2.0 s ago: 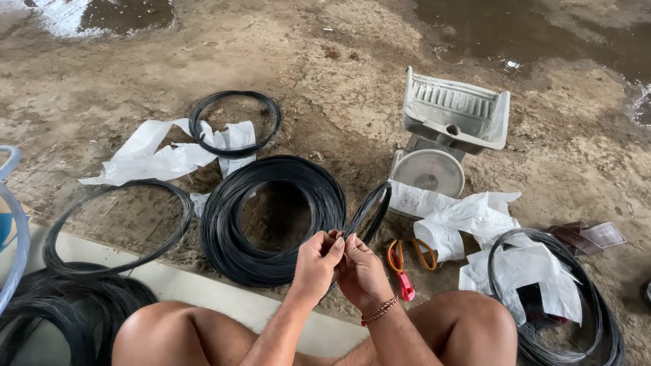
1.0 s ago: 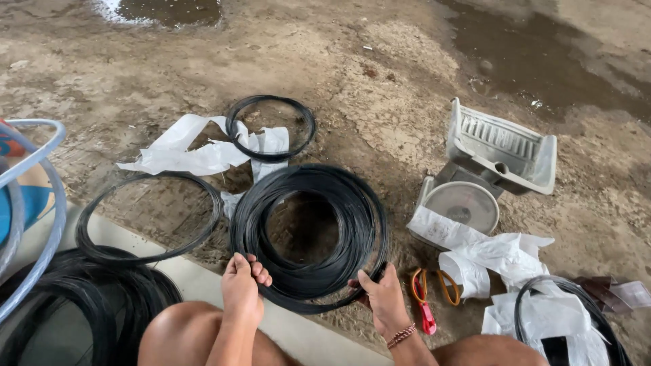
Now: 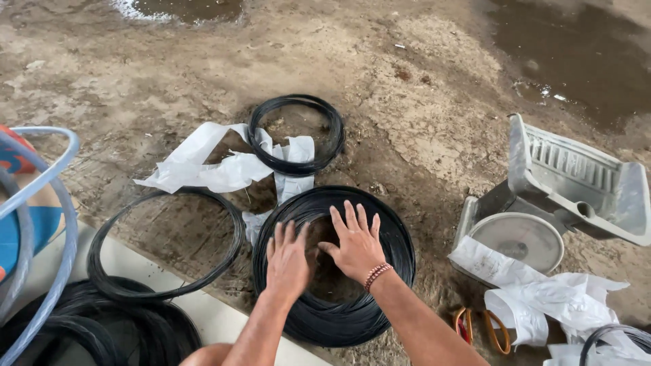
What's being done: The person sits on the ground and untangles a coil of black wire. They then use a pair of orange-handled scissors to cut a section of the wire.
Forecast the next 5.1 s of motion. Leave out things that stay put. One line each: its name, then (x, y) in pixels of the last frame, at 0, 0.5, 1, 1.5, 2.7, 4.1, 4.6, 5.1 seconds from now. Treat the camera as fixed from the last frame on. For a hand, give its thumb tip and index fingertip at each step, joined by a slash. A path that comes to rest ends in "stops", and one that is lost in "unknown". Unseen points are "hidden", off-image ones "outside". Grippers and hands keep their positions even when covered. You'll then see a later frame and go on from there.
left hand: (316, 252)/(306, 225) (337, 331)/(342, 337) (332, 342)/(342, 346) (358, 358)/(357, 362) (350, 333)/(344, 338) (359, 339)/(350, 333) (335, 323)/(332, 328) (355, 335)/(331, 353)
right hand: (318, 243)/(332, 209) (406, 322)/(412, 309) (428, 311)/(422, 297) (410, 308)/(408, 313) (391, 312)/(379, 310) (376, 305)/(371, 301) (398, 299)/(399, 303) (376, 316)/(378, 315)

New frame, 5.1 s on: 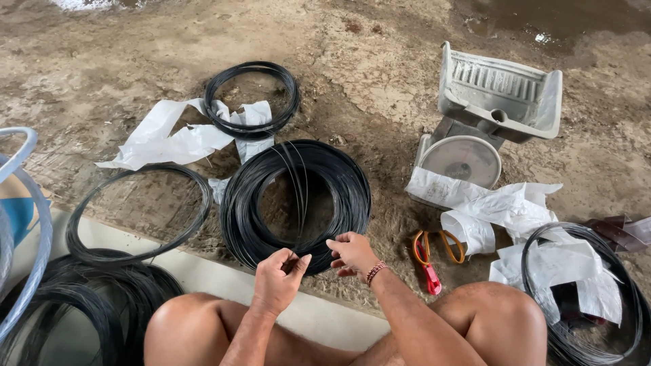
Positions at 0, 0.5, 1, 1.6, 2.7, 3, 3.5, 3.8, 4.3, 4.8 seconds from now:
bunch of loose black wire loops: (269, 200) (273, 199) (271, 201) (281, 204) (278, 201) (276, 201) (279, 200) (276, 201) stops
left hand: (308, 257)/(288, 274) (299, 251)/(295, 261) (307, 255)/(292, 269) (316, 261)/(308, 256) (303, 254)/(299, 268) (303, 254)/(298, 266) (308, 252)/(299, 266) (306, 253)/(287, 273) stops
right hand: (328, 240)/(333, 242) (361, 201)/(343, 218) (351, 210)/(350, 227) (350, 200)/(322, 215) (346, 220)/(352, 223) (341, 225)/(367, 212) (341, 204)/(332, 217) (337, 223)/(349, 215) (350, 213)/(357, 212) (354, 212)/(356, 216)

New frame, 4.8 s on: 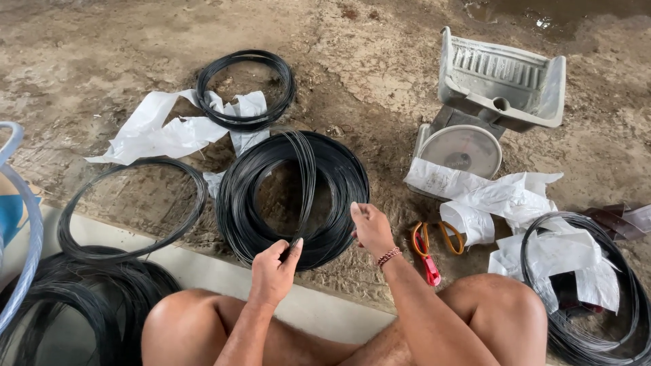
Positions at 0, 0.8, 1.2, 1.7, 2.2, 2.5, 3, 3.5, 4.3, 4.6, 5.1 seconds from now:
left hand: (300, 244)/(284, 265) (303, 245)/(289, 264) (301, 244)/(292, 262) (304, 245)/(297, 259) (292, 241)/(283, 264) (297, 244)/(296, 260) (301, 245)/(293, 262) (308, 245)/(307, 248) (307, 246)/(303, 250) (295, 243)/(273, 266) (303, 243)/(297, 258)
right hand: (352, 205)/(354, 209) (345, 205)/(355, 207) (338, 209)/(356, 206) (347, 193)/(335, 203) (345, 227)/(351, 237) (357, 234)/(354, 246) (341, 224)/(346, 237) (333, 221)/(334, 224) (343, 212)/(354, 217) (349, 220)/(348, 224) (340, 202)/(344, 210)

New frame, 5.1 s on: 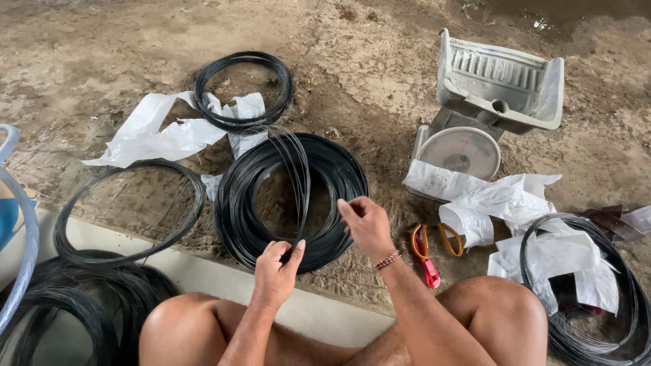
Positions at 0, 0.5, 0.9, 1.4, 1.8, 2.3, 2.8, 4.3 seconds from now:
bunch of loose black wire loops: (264, 192) (271, 197) (268, 194) (267, 195) (274, 198) (271, 197) (275, 198) (278, 197)
left hand: (302, 245)/(296, 261) (322, 259)/(311, 255) (307, 250)/(301, 257) (305, 248)/(299, 262) (320, 258)/(315, 250) (309, 248)/(305, 257) (314, 254)/(314, 253) (311, 251)/(305, 259)
right hand: (339, 205)/(342, 212) (325, 221)/(327, 226) (349, 204)/(361, 207) (346, 220)/(351, 219) (332, 213)/(333, 203) (342, 222)/(343, 222) (329, 221)/(325, 215) (324, 229)/(321, 215)

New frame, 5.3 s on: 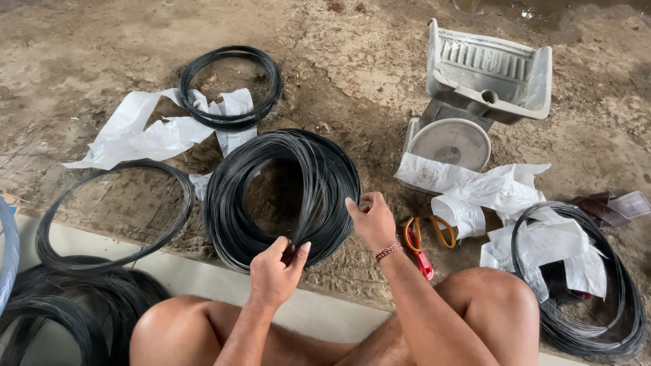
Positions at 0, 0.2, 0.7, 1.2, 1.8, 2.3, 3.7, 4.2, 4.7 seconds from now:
bunch of loose black wire loops: (267, 195) (266, 195) (267, 196) (268, 197) (270, 196) (268, 196) (249, 174) (222, 165) (255, 179)
left hand: (307, 247)/(284, 263) (300, 245)/(282, 267) (319, 255)/(311, 262) (320, 257)/(310, 257) (315, 254)/(304, 263) (318, 252)/(312, 255) (265, 205)/(268, 212) (227, 188)/(229, 194) (282, 217)/(270, 230)
right hand: (347, 199)/(360, 201) (335, 207)/(329, 215) (320, 222)/(317, 207) (324, 219)/(319, 206) (320, 221)/(325, 219) (319, 219)/(317, 216) (327, 218)/(335, 254) (339, 205)/(345, 230) (332, 205)/(339, 208)

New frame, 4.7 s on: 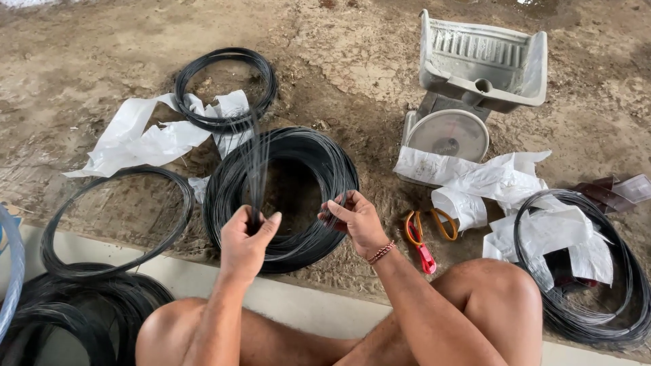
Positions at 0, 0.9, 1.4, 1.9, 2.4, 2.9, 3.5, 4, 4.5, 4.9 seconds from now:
bunch of loose black wire loops: (249, 178) (264, 185) (259, 188) (257, 181) (260, 180) (259, 182) (262, 184) stops
left hand: (277, 215)/(266, 228) (289, 225)/(284, 229) (293, 219)/(296, 228) (305, 221)/(304, 224) (313, 226)/(306, 232) (309, 226)/(306, 234) (309, 225)/(306, 232) (308, 225)/(304, 233) (314, 224)/(302, 233) (308, 222)/(303, 230)
right hand: (327, 200)/(335, 203) (319, 205)/(339, 185) (321, 199)/(324, 211) (313, 211)/(308, 204) (311, 215)/(307, 205) (311, 216)/(311, 209) (313, 215)/(309, 204) stops

